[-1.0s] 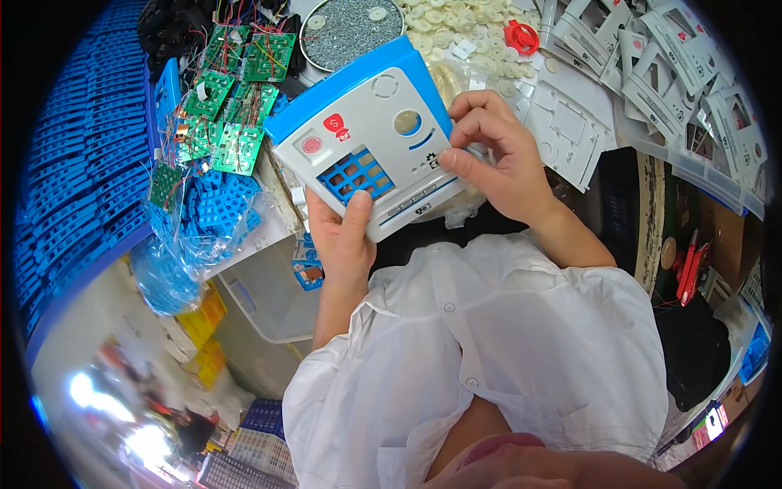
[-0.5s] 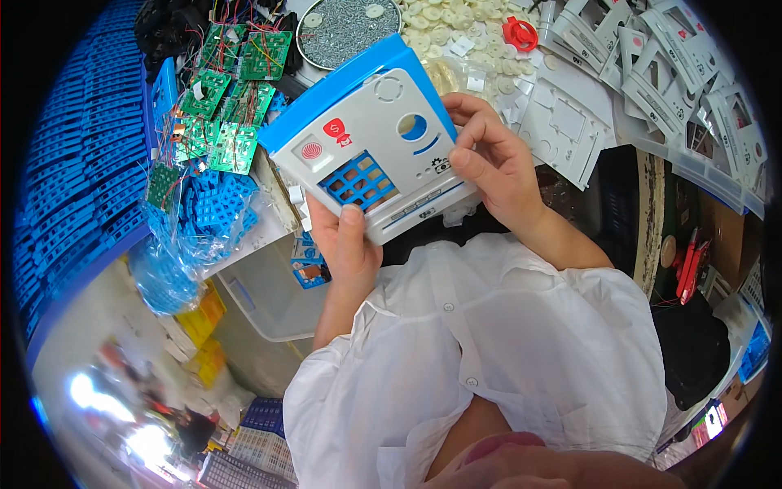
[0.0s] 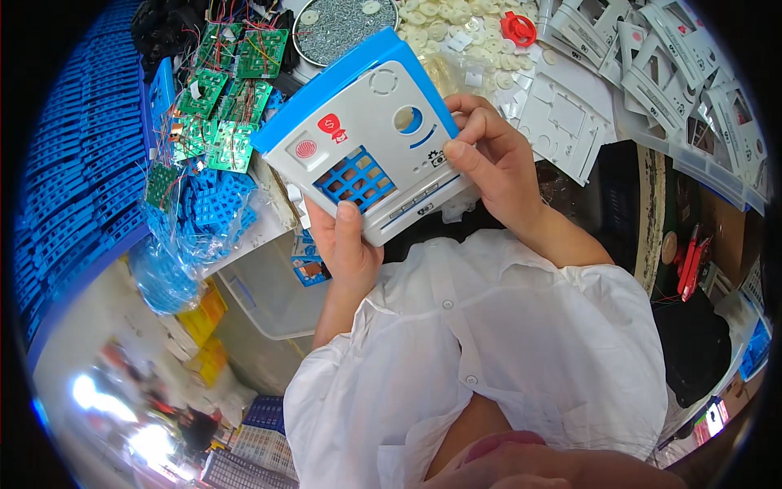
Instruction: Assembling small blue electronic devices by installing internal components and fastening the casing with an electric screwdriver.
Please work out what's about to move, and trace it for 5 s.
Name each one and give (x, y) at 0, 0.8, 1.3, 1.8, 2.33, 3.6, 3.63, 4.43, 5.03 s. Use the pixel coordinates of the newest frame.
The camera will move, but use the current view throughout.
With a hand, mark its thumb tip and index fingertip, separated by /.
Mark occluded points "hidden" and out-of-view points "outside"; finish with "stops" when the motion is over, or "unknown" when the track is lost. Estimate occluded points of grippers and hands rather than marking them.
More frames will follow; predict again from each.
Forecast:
blue plastic device casing: (360, 127) (360, 141) (362, 151) (358, 171) (382, 211) (389, 185) (389, 186) (386, 145) (371, 123)
white printed faceplate: (373, 150) (371, 164) (374, 174) (373, 199) (393, 245) (406, 211) (406, 212) (393, 160) (370, 136)
left hand: (340, 206)/(319, 156) (333, 214)/(320, 169) (320, 216)/(314, 169) (325, 236)/(304, 182) (365, 274)/(356, 236) (302, 205)/(334, 168) (299, 205)/(336, 168) (354, 211)/(358, 195) (333, 161)/(274, 102)
right hand: (445, 151)/(453, 149) (437, 168)/(418, 121) (433, 165)/(415, 134) (432, 185)/(416, 158) (441, 218)/(424, 168) (428, 171)/(419, 135) (429, 172)/(420, 136) (432, 136)/(424, 91) (466, 103)/(453, 30)

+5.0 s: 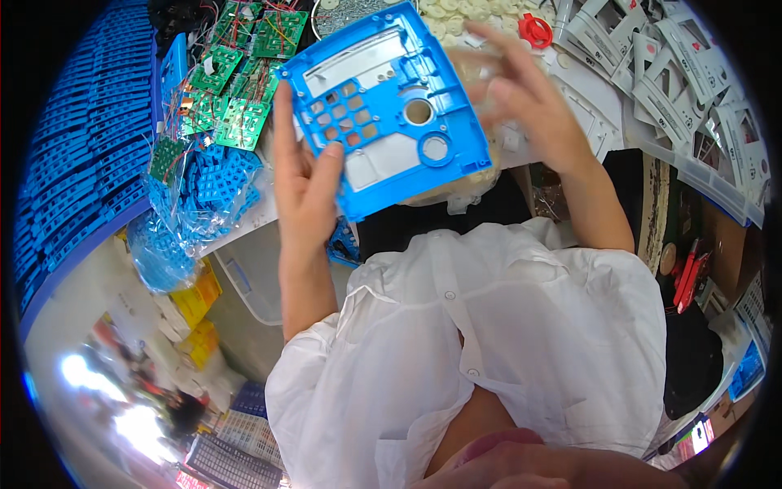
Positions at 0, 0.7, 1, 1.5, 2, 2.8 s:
blue plastic device casing: (382, 110) (420, 127) (419, 126) stops
white printed faceplate: (380, 122) (417, 134) (417, 133) stops
small white adhesive square: hidden hidden hidden hidden (515, 78) (448, 159)
left hand: (342, 143)/(287, 83) (391, 158)/(364, 117) (391, 158)/(365, 118) (410, 171)/(410, 140) (415, 178)/(419, 159) (444, 177)/(439, 169)
right hand: (478, 96)/(470, 25) (457, 138)/(450, 93) (457, 136)/(451, 98) (557, 154)/(557, 121) (515, 85)/(519, 70) (461, 164)/(464, 157)

